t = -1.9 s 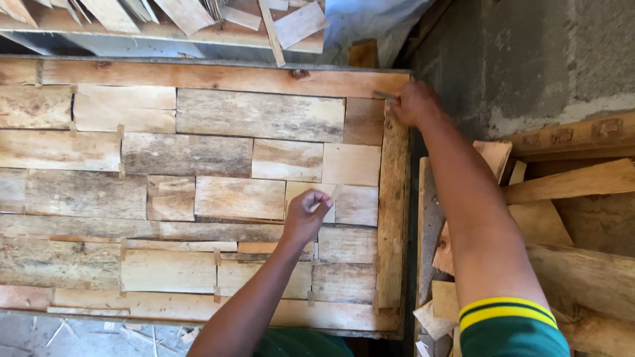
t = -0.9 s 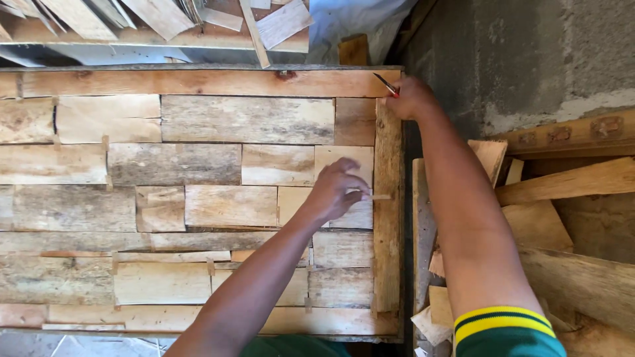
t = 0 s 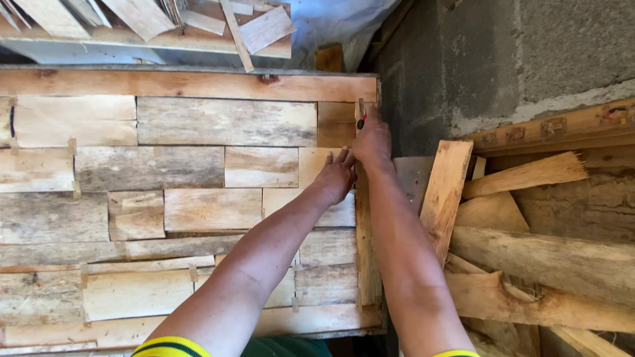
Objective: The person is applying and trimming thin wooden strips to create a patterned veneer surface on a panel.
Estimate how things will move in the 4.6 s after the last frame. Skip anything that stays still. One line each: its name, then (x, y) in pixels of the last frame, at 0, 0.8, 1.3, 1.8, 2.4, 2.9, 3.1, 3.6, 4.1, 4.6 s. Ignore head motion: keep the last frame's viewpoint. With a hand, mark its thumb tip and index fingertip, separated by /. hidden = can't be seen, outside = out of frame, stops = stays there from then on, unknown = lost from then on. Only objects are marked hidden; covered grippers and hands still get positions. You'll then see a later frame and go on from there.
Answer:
red utility knife: (361, 119) (356, 124) (353, 126) (353, 128) (357, 92) (385, 95) (381, 182) (371, 208) (376, 197) (374, 198)
small pale veneer piece: (341, 213) (341, 213) (341, 213) (341, 213) (335, 206) (337, 201) (338, 203) (342, 198) (342, 197) (340, 202)
left hand: (349, 181)/(349, 182) (348, 182)/(354, 174) (345, 181)/(352, 169) (342, 180)/(351, 170) (348, 177)/(354, 173) (350, 173)/(352, 169) (354, 175)/(363, 162) (356, 180)/(360, 169) (358, 179)/(356, 175) (310, 168)/(310, 171)
right hand: (364, 130)/(370, 114) (357, 132)/(362, 120) (356, 133)/(358, 116) (354, 142)/(358, 130) (346, 101)/(357, 98) (367, 94)/(376, 85) (363, 172)/(359, 171) (361, 203)/(367, 197) (362, 192)/(365, 194) (359, 195)/(364, 195)

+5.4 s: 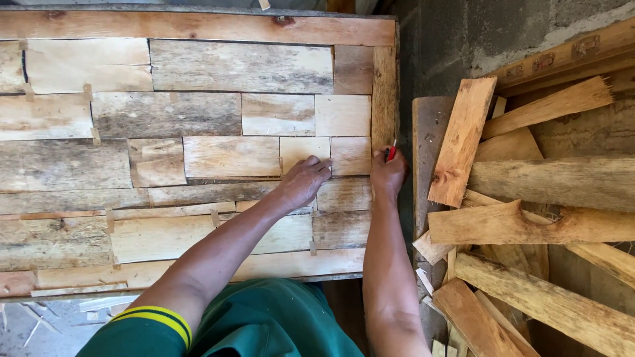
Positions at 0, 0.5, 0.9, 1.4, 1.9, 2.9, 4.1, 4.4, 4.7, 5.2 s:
red utility knife: (391, 153) (379, 171) (400, 93) (392, 38) (381, 29) (376, 34) (386, 36) (382, 41) (393, 39) (403, 51)
short brown tape strip: hidden (336, 148) (362, 93) (381, 65) (376, 52) (377, 59) stops
small pale veneer piece: (350, 156) (364, 150) stops
left hand: (319, 182)/(325, 178) (326, 162)/(329, 161) (360, 106)/(360, 107) (379, 77)/(378, 77) (376, 60)/(376, 63) (374, 59)/(374, 64) (365, 57)/(373, 66) (375, 60)/(375, 65) (374, 69)/(374, 69) (372, 67)/(374, 68)
right hand: (377, 151)/(382, 150) (365, 170)/(366, 172) (393, 92)/(394, 87) (384, 54)/(386, 48) (376, 41)/(379, 33) (371, 44)/(377, 36) (372, 53)/(387, 35) (376, 61)/(385, 32) (393, 48)/(394, 38) (401, 60)/(399, 48)

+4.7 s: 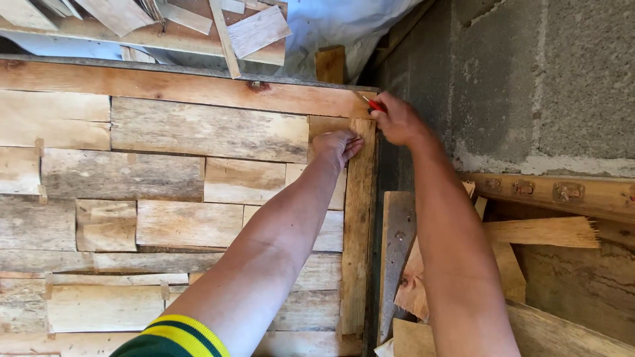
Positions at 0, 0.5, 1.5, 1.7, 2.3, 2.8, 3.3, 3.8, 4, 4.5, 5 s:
red utility knife: (375, 105) (381, 124) (376, 102) (367, 116) (376, 92) (375, 101) (377, 96) (377, 93) (375, 94) (371, 91) (371, 79)
short brown tape strip: (355, 127) (355, 124) (355, 118) (355, 122) (355, 120) (353, 119) (355, 116) (351, 116) stops
left hand: (353, 131)/(353, 131) (351, 130)/(353, 131) (349, 126)/(350, 124) (351, 128)/(352, 126) (357, 130)/(353, 123) (359, 130)/(361, 122) (357, 145)/(357, 122) (351, 150)/(353, 142) (352, 148)/(356, 143) (352, 149)/(357, 136) (358, 143)/(361, 127)
right hand: (374, 114)/(376, 103) (377, 134)/(378, 119) (387, 122)/(381, 109) (361, 123)/(364, 115) (377, 105)/(379, 107) (375, 106)/(377, 107) (373, 103)/(376, 100) (374, 103)/(375, 99) (372, 102)/(374, 99) (373, 108)/(374, 101) (371, 97)/(378, 67)

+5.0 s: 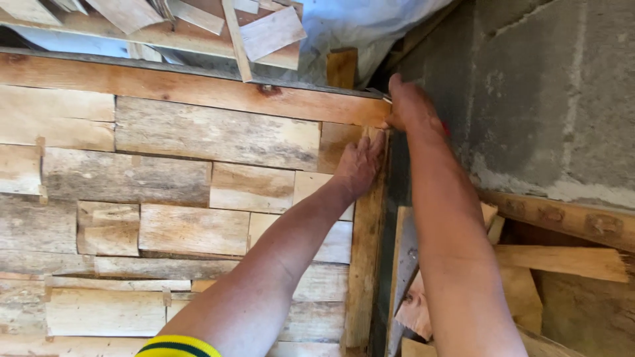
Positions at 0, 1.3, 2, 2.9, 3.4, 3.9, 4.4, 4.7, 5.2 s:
red utility knife: (388, 100) (480, 133) outside outside outside outside outside (80, 348) outside
short brown tape strip: (365, 132) (372, 120) hidden hidden hidden hidden hidden hidden hidden
left hand: (371, 164)/(375, 147) (376, 156)/(398, 131) (361, 205)/(372, 182) outside/(78, 334) outside/(51, 355) outside outside outside outside
right hand: (387, 119)/(395, 89) (451, 127)/(466, 96) outside/(371, 340) outside/(215, 347) outside outside outside/(109, 337) outside/(89, 335) outside

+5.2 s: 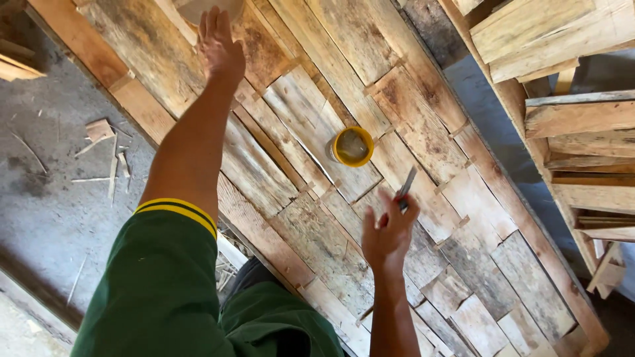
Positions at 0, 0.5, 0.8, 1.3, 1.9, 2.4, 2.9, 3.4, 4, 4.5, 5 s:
red utility knife: (399, 202) (397, 120) (418, 123) (519, 204) (518, 224) (520, 232) (456, 275) (392, 268) (367, 242) (355, 224) (345, 211)
brown tape roll: (206, 8) outside outside (369, 103) (383, 144) (369, 144) stops
yellow cup with sponge: (351, 147) (363, 123) (379, 127) (477, 190) (480, 206) (469, 205) stops
left hand: (227, 32)/(216, 7) (238, 11)/outside (264, 16)/outside (362, 144)/(382, 104) (379, 175)/(395, 146) (375, 83)/(375, 83) (393, 165)/(396, 167) (309, 258)/(308, 247) (317, 186)/(316, 183) (326, 199)/(333, 187) (331, 209)/(339, 193)
right hand: (368, 210)/(382, 193) (342, 136)/(384, 111) (360, 136)/(403, 113) (456, 188)/(503, 189) (460, 208)/(513, 209) (455, 217)/(523, 219) (424, 264)/(466, 262) (387, 278)/(408, 264) (366, 255)/(371, 240) (362, 235)/(358, 224) (357, 226)/(347, 213)

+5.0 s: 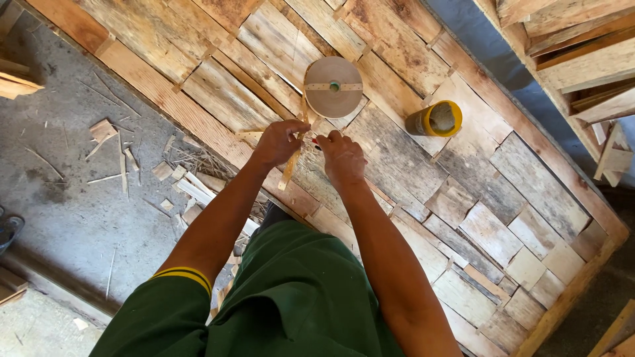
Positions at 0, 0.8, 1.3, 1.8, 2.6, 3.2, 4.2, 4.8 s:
red utility knife: (317, 143) (355, 166) (360, 170) (366, 182) stops
long brown tape strip: (291, 166) (269, 136) (363, 165) (393, 186) (423, 118) (416, 104) (434, 110) (425, 131)
left hand: (304, 145)/(309, 128) (319, 160)/(319, 160) (365, 139)/(364, 130) (414, 143)/(429, 127) (423, 106)/(400, 79) (420, 121)/(384, 102) (396, 92)/(423, 119) (403, 105)/(398, 111)
right hand: (330, 151)/(318, 140) (357, 174)/(360, 158) (370, 179)/(362, 175) (424, 191)/(422, 174) (426, 131)/(416, 140) (423, 134)/(415, 142) (453, 147)/(443, 150) (446, 147)/(460, 141)

